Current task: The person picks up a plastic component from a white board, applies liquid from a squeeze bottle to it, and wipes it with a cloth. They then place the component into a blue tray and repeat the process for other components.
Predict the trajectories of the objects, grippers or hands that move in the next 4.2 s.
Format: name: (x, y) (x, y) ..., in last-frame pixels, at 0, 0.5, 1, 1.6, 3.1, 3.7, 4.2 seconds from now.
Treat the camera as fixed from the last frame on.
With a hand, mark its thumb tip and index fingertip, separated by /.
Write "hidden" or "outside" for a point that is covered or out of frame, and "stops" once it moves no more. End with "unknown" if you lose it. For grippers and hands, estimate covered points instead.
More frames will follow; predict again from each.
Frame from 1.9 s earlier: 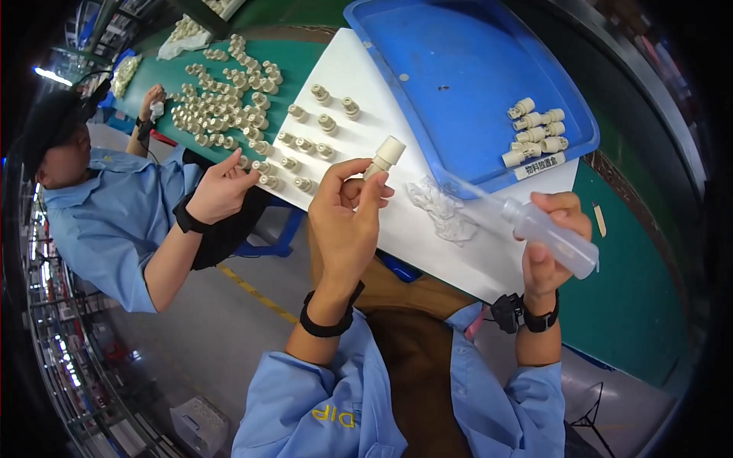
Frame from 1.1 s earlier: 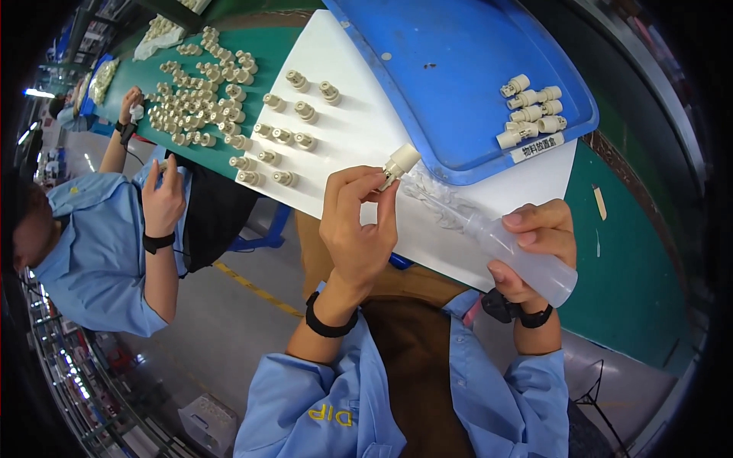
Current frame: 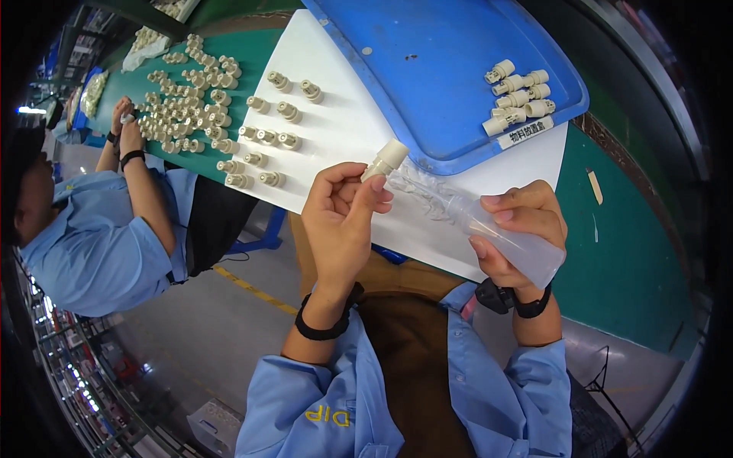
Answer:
translucent squeeze bottle: (511, 239) (512, 244) (510, 244) (528, 210) (605, 181) (603, 180) (581, 203)
cream plastic component: (385, 161) (385, 161) (373, 162) (188, 168) (207, 158) stops
cream plastic component: (499, 124) (499, 124) (499, 124) (499, 124) (514, 116) (464, 128) (403, 121)
left hand: (378, 180)/(365, 168) (358, 171)/(376, 172) (347, 171)/(379, 168) (181, 174)/(175, 166) (499, 124)/(497, 108) (447, 125)/(452, 116) (395, 145)/(389, 133)
right hand: (471, 237)/(500, 215) (470, 240)/(500, 218) (471, 241)/(500, 220) (507, 207)/(529, 182) (599, 170)/(610, 163) (588, 163)/(604, 157) (565, 203)/(583, 173)

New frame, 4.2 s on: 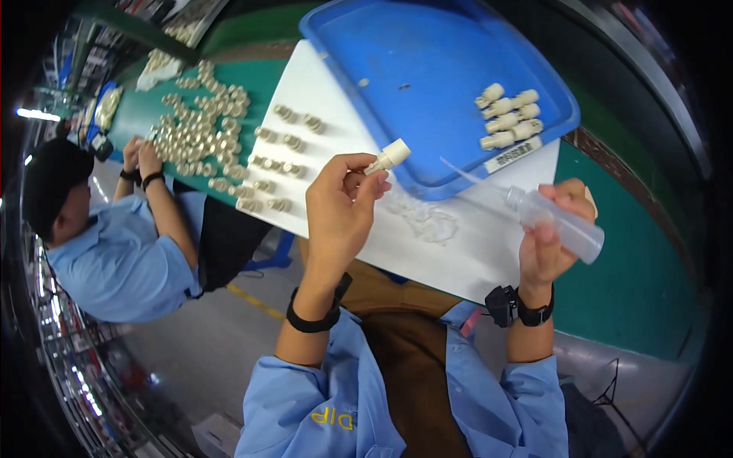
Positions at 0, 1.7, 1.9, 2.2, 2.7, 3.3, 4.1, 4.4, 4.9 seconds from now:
translucent squeeze bottle: (557, 224) (501, 255) (501, 256) (502, 256) (514, 243) (524, 218) (584, 211) (596, 202) (593, 198)
cream plastic component: (388, 157) (393, 184) (395, 186) (396, 185) (368, 188) (308, 185) (314, 166) stops
left hand: (384, 177)/(378, 166) (380, 195)/(376, 189) (372, 192)/(380, 191) (363, 189)/(385, 193) (343, 199)/(361, 199) (310, 186)/(313, 178) (436, 136)/(430, 119) (482, 107)/(467, 101) (481, 110)/(471, 106)
right hand: (540, 225)/(559, 194) (464, 249)/(491, 230) (464, 250)/(491, 230) (463, 251)/(491, 230) (492, 245)/(513, 221) (503, 212)/(524, 191) (567, 189)/(587, 182) (588, 183)/(599, 176) (587, 181)/(594, 172)

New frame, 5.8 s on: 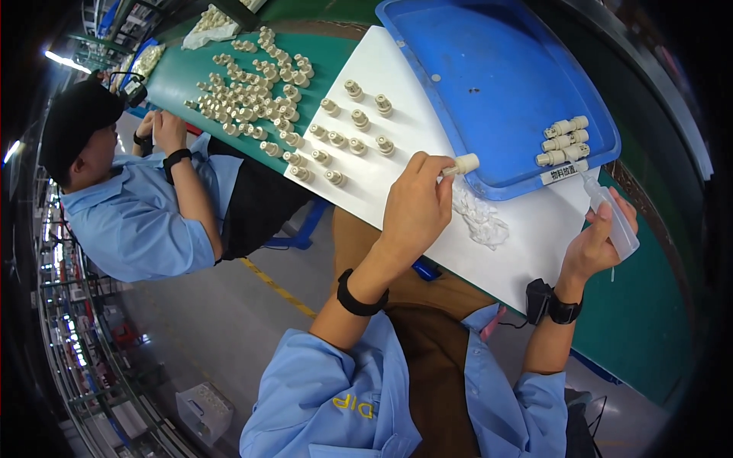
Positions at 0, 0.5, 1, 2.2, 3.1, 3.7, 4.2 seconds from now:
translucent squeeze bottle: (613, 220) (598, 226) (560, 260) (558, 258) (556, 261) (567, 251) (564, 242)
cream plastic component: (460, 166) (456, 166) (456, 165) (463, 177) (461, 181) (368, 156) (373, 170)
left hand: (450, 179)/(447, 167) (448, 180)/(442, 169) (445, 184)/(444, 172) (456, 192)/(444, 181) (435, 182)/(460, 191) (360, 171)/(356, 164) (363, 178)/(367, 161)
right hand: (606, 203)/(616, 195) (589, 214)/(604, 202) (529, 254)/(556, 238) (528, 250)/(553, 234) (525, 250)/(552, 235) (543, 244)/(566, 226) (541, 234)/(565, 218)

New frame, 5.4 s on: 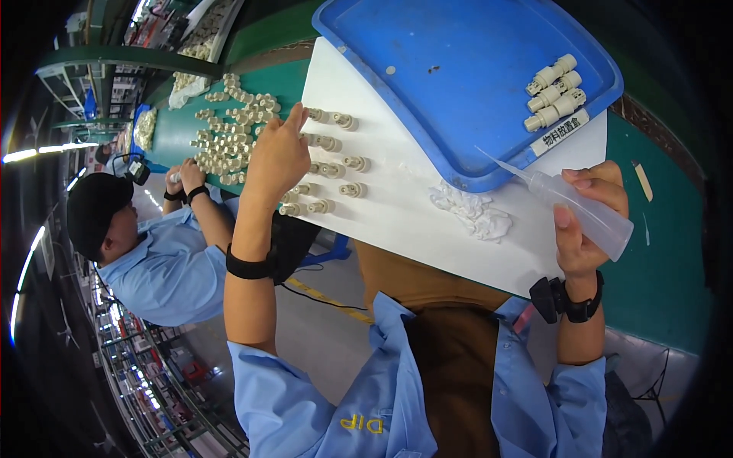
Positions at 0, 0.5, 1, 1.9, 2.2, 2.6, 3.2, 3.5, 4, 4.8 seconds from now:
translucent squeeze bottle: (588, 216) (588, 216) (588, 215) (635, 184) (642, 173) (644, 177) (635, 172) (594, 199) (570, 232) (510, 209)
cream plastic component: (542, 119) (542, 119) (542, 119) (542, 119) (542, 119) (539, 116) (519, 126) (402, 162) (430, 175) (470, 201)
left hand: (302, 140)/(300, 108) (299, 143)/(306, 114) (301, 147)/(308, 113) (464, 180)/(462, 134) (507, 166)/(507, 134) (531, 126)/(520, 117) (512, 140)/(500, 140) (414, 183)/(405, 175) (434, 196)/(420, 181) (473, 223)/(460, 200)

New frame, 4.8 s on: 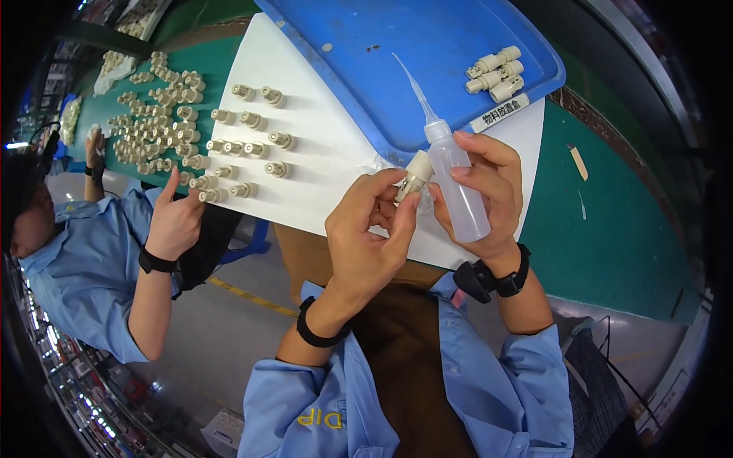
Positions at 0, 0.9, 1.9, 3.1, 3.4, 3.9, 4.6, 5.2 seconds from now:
translucent squeeze bottle: (458, 183) (453, 186) (450, 184) (488, 219) (514, 222) (494, 227) stops
cream plastic component: (415, 176) (413, 177) (412, 177) (321, 142) (345, 152) (370, 158) stops
left hand: (414, 200)/(401, 176) (412, 203)/(403, 178) (410, 205)/(403, 180) (328, 168)/(315, 158) (341, 174)/(330, 164) (364, 182)/(356, 174) (364, 181)/(348, 170) (342, 172)/(354, 171)
right hand: (429, 190)/(458, 167) (430, 193)/(452, 168) (427, 193)/(450, 165) (451, 225)/(474, 197) (462, 223)/(488, 196) (457, 230)/(482, 200) (455, 224)/(480, 198) (453, 223)/(480, 199)

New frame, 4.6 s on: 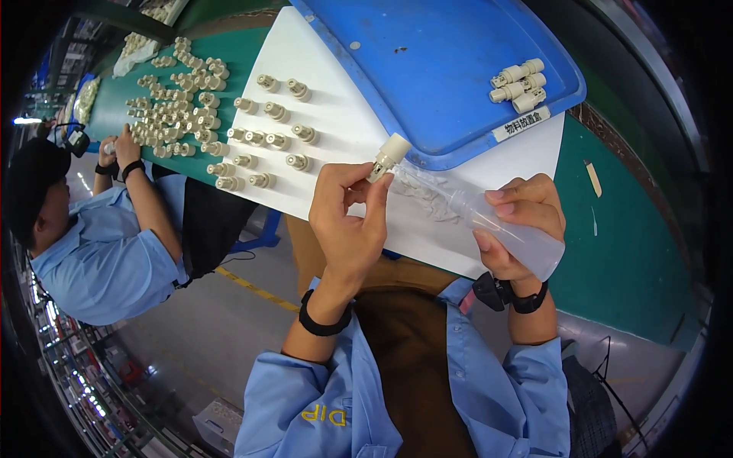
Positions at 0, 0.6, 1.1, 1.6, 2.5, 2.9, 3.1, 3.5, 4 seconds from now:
translucent squeeze bottle: (512, 234) (512, 233) (511, 232) (543, 217) (611, 177) (623, 176) (623, 176) (624, 182) (608, 170)
cream plastic component: (388, 157) (388, 156) (378, 156) (270, 191) (287, 185) stops
cream plastic component: (507, 77) (507, 77) (507, 77) (507, 77) (507, 77) (518, 72) (510, 73) (494, 103) (447, 180)
left hand: (386, 179)/(371, 168) (365, 168)/(376, 169) (352, 165)/(384, 167) (264, 202)/(259, 191) (464, 177)/(454, 154) (527, 113)/(516, 97) (530, 108)/(523, 92) (526, 112)/(520, 92) (451, 193)/(451, 151)
right hand: (473, 228)/(499, 204) (471, 227)/(499, 205) (477, 226)/(503, 206) (512, 211)/(540, 186) (600, 158)/(612, 147) (619, 156)/(626, 151) (620, 156)/(627, 150) (619, 159)/(625, 152) (603, 152)/(609, 139)

